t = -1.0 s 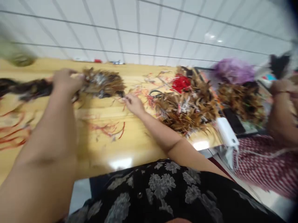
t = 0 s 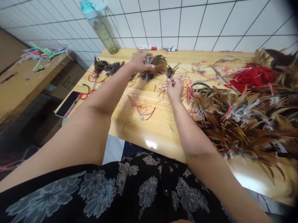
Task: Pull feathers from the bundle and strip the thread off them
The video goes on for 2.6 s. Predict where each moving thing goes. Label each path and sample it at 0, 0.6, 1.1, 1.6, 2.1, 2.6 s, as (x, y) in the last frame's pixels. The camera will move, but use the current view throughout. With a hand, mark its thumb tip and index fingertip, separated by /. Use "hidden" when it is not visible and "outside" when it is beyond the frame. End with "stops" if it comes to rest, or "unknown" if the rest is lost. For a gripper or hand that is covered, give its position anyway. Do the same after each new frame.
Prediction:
long black feather: hidden (133, 71) (142, 75) (141, 74) (143, 80) (144, 79)
left hand: (152, 66)/(149, 55) (128, 82)/(127, 82) (124, 76)/(123, 75) (133, 86)/(133, 86) (114, 75)/(113, 74) (132, 85)/(132, 85)
right hand: (167, 76)/(167, 84) (168, 78)/(169, 84) (167, 82)/(168, 86) stops

